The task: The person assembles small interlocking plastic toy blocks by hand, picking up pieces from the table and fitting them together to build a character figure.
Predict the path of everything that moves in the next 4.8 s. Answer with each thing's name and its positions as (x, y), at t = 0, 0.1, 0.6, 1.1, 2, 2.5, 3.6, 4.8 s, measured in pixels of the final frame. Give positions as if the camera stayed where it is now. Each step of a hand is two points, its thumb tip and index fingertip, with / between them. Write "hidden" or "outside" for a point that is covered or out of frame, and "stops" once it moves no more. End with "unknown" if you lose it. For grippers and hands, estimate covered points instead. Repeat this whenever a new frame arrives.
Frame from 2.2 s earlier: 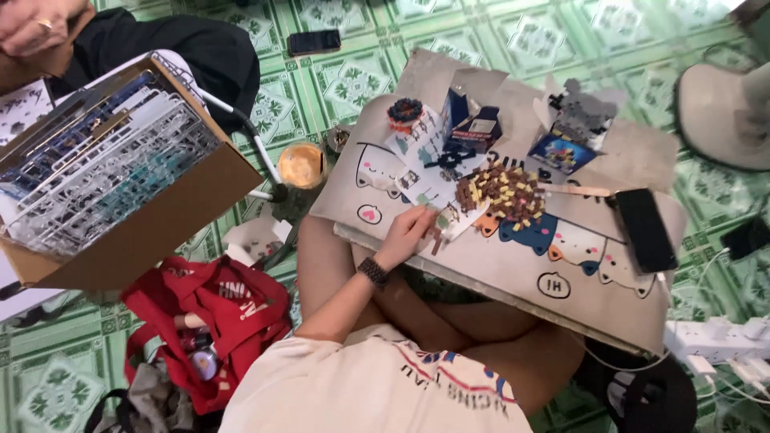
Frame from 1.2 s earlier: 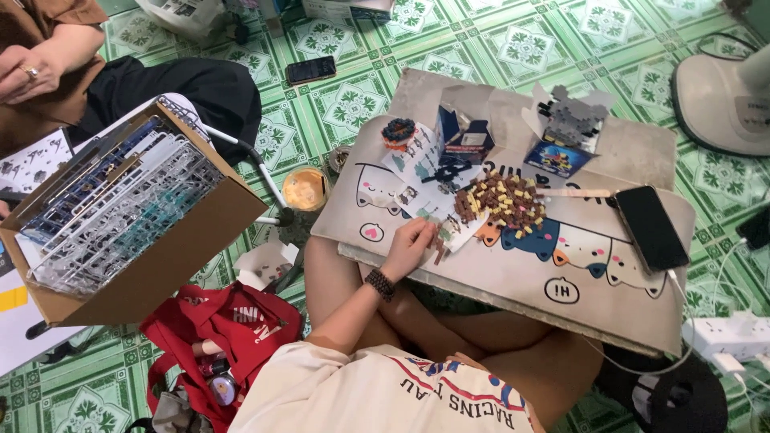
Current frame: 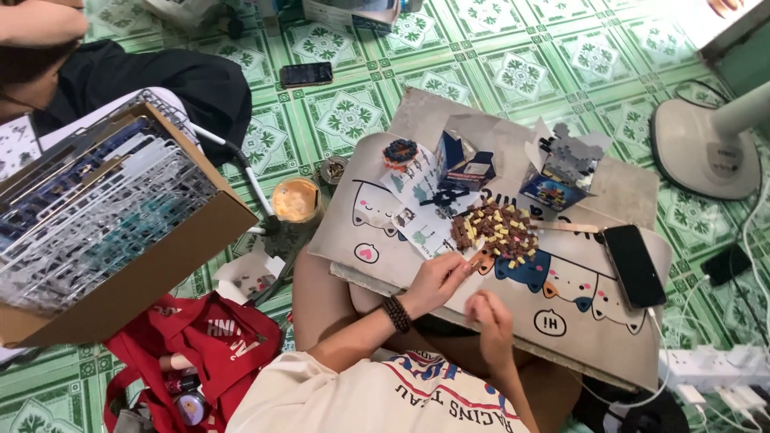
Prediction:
small brown brick strip: (472, 257) (470, 251) (492, 243) (485, 259) (495, 249) (490, 237) (488, 232) (505, 210)
left hand: (468, 267)/(465, 276) (469, 258)/(471, 259) (493, 247)/(496, 238) (489, 255)/(491, 246) (490, 240)/(492, 231) (481, 239)/(486, 239) (483, 231)/(490, 225) (503, 211)/(503, 209)
right hand: (478, 298)/(469, 316) (494, 298)/(490, 318) (502, 283)/(491, 275) (489, 262)/(488, 252) (495, 256)/(501, 251) (495, 235)/(500, 233) (487, 236)/(496, 232) (506, 213)/(507, 212)

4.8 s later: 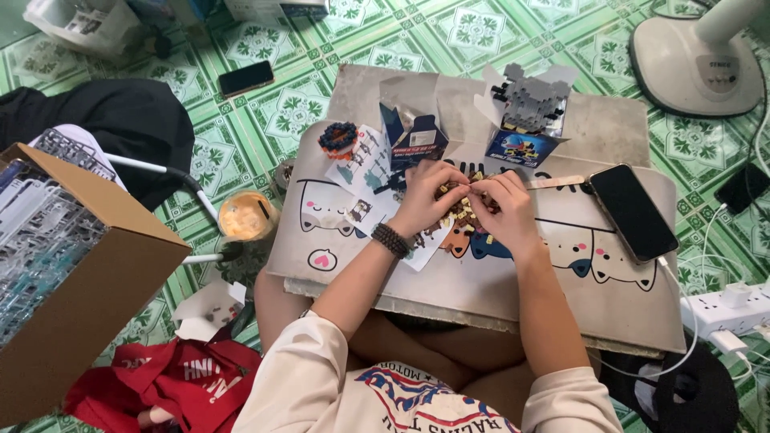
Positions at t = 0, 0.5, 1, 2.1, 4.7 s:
small brown brick strip: (469, 186) (469, 181) (471, 182) (471, 179) (500, 157)
right hand: (471, 189)/(471, 188) (474, 182)/(468, 179) (476, 180)/(474, 192) (480, 178)/(476, 179) (495, 150)/(496, 141)

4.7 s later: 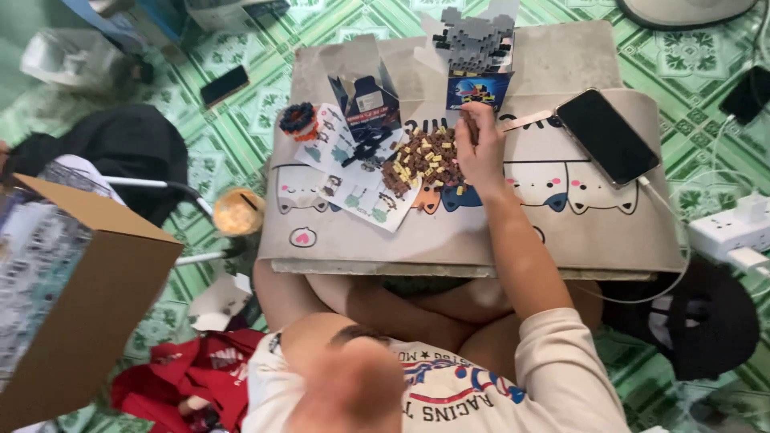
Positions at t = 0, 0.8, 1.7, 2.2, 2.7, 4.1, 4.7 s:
small brown brick strip: (470, 126) (461, 118) (442, 130) (442, 135) (437, 138) (446, 137) (436, 135)
right hand: (464, 120)/(463, 110) (453, 118)/(451, 105) (449, 138)/(446, 130) (450, 138)/(450, 134) (447, 137)/(442, 134) (458, 137)/(456, 130) (444, 142)/(441, 134)

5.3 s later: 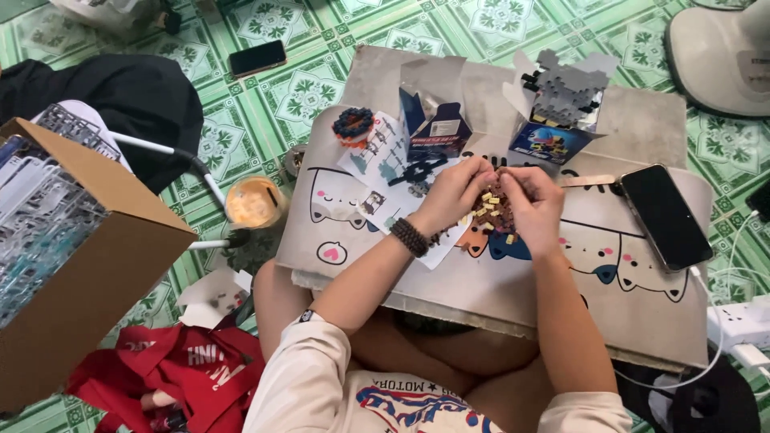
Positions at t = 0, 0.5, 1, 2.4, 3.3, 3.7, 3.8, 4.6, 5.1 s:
left hand: (494, 173)/(490, 179) (484, 171)/(479, 171) (489, 174)/(486, 178) (514, 203)/(518, 197) (495, 171)/(495, 179) (487, 163)/(489, 165) (485, 161)/(490, 164) (469, 171)/(465, 180) (451, 224)/(451, 179)
right hand: (504, 174)/(505, 170) (509, 170)/(502, 164) (501, 178)/(496, 171) (510, 172)/(507, 172) (506, 175)/(501, 176) (504, 178)/(498, 179) (508, 172)/(499, 172) (500, 175)/(494, 179) (501, 174)/(494, 182)

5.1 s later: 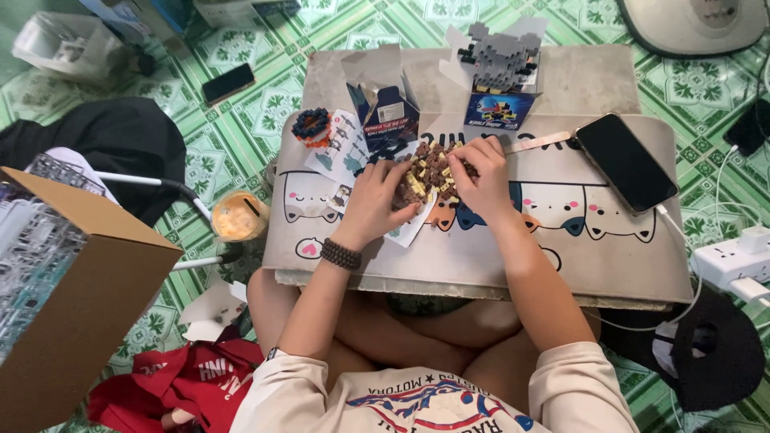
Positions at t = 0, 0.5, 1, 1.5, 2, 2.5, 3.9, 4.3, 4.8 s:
brown and yellow block assembly: hidden (453, 149) (444, 153) (450, 152) (451, 156) (452, 159) (457, 148) (455, 146) (470, 131)
left hand: (418, 208)/(410, 165) (457, 169)/(451, 131) (452, 179)/(439, 149) (458, 171)/(445, 143) (459, 179)/(446, 145) (464, 184)/(446, 135) (448, 171)/(451, 136) (447, 171)/(449, 136) (426, 155)/(431, 129)
right hand: (452, 152)/(447, 160) (469, 142)/(457, 141) (454, 160)/(451, 155) (461, 155)/(459, 158) (467, 154)/(463, 158) (467, 158)/(463, 167) (453, 153)/(458, 163) (449, 152)/(454, 163) (480, 142)/(476, 152)

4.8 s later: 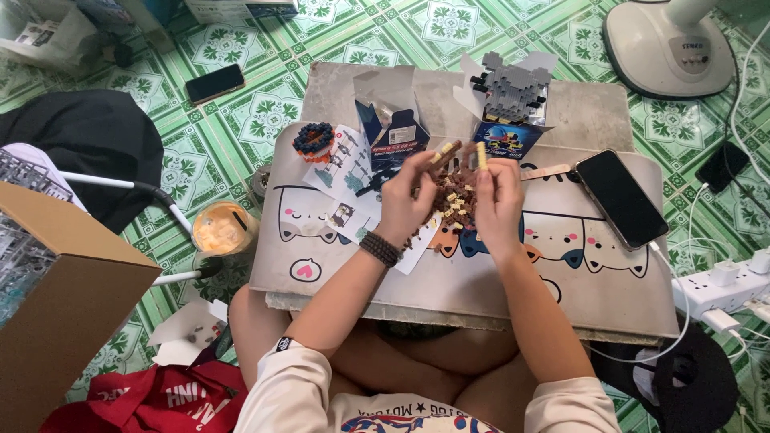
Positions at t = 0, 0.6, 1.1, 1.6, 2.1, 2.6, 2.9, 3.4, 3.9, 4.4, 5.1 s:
brown and yellow block assembly: (476, 158) (483, 152) (451, 181) (453, 193) (464, 183) (458, 167) (470, 163) (446, 181) (446, 181) (461, 176) (453, 183)
left hand: (427, 177)/(434, 152) (427, 178)/(435, 173) (444, 176)/(447, 170) (445, 179)/(446, 182) (457, 186)/(451, 180) (449, 181)/(451, 179) (448, 186)/(449, 186) (433, 175)/(441, 157) (443, 177)/(447, 166) (452, 190)/(453, 185) (448, 178)/(450, 186)
right hand: (486, 169)/(480, 179) (497, 164)/(487, 156) (457, 187)/(448, 182) (458, 186)/(450, 184) (474, 175)/(467, 168) (463, 179)/(459, 172) (474, 173)/(470, 168) (451, 193)/(443, 194) (453, 185)/(450, 183) (472, 174)/(466, 170) (463, 185)/(457, 171)

